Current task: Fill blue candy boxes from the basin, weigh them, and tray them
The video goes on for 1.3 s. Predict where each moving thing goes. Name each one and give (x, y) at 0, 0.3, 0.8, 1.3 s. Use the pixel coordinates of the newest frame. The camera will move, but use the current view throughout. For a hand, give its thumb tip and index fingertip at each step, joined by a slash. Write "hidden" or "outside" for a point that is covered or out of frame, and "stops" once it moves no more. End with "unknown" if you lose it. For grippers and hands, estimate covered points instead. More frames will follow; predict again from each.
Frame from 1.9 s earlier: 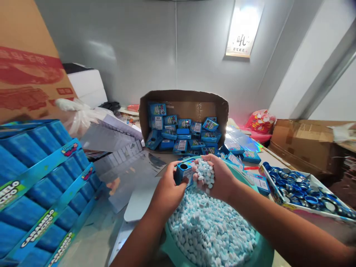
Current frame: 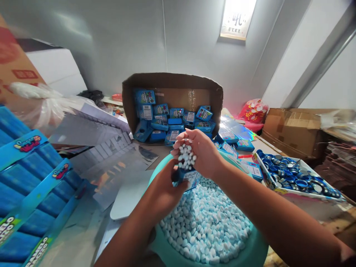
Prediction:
blue candy box: (186, 178) (186, 176) (177, 164) (175, 165)
handful of blue and white candies: (186, 156) (183, 148) hidden hidden
left hand: (188, 180)/(187, 163) (187, 179)/(186, 161) (182, 169)/(174, 155) (181, 170)/(174, 156)
right hand: (185, 129)/(180, 139) (179, 128)/(174, 145) (180, 137)/(178, 145) (181, 153)/(180, 162)

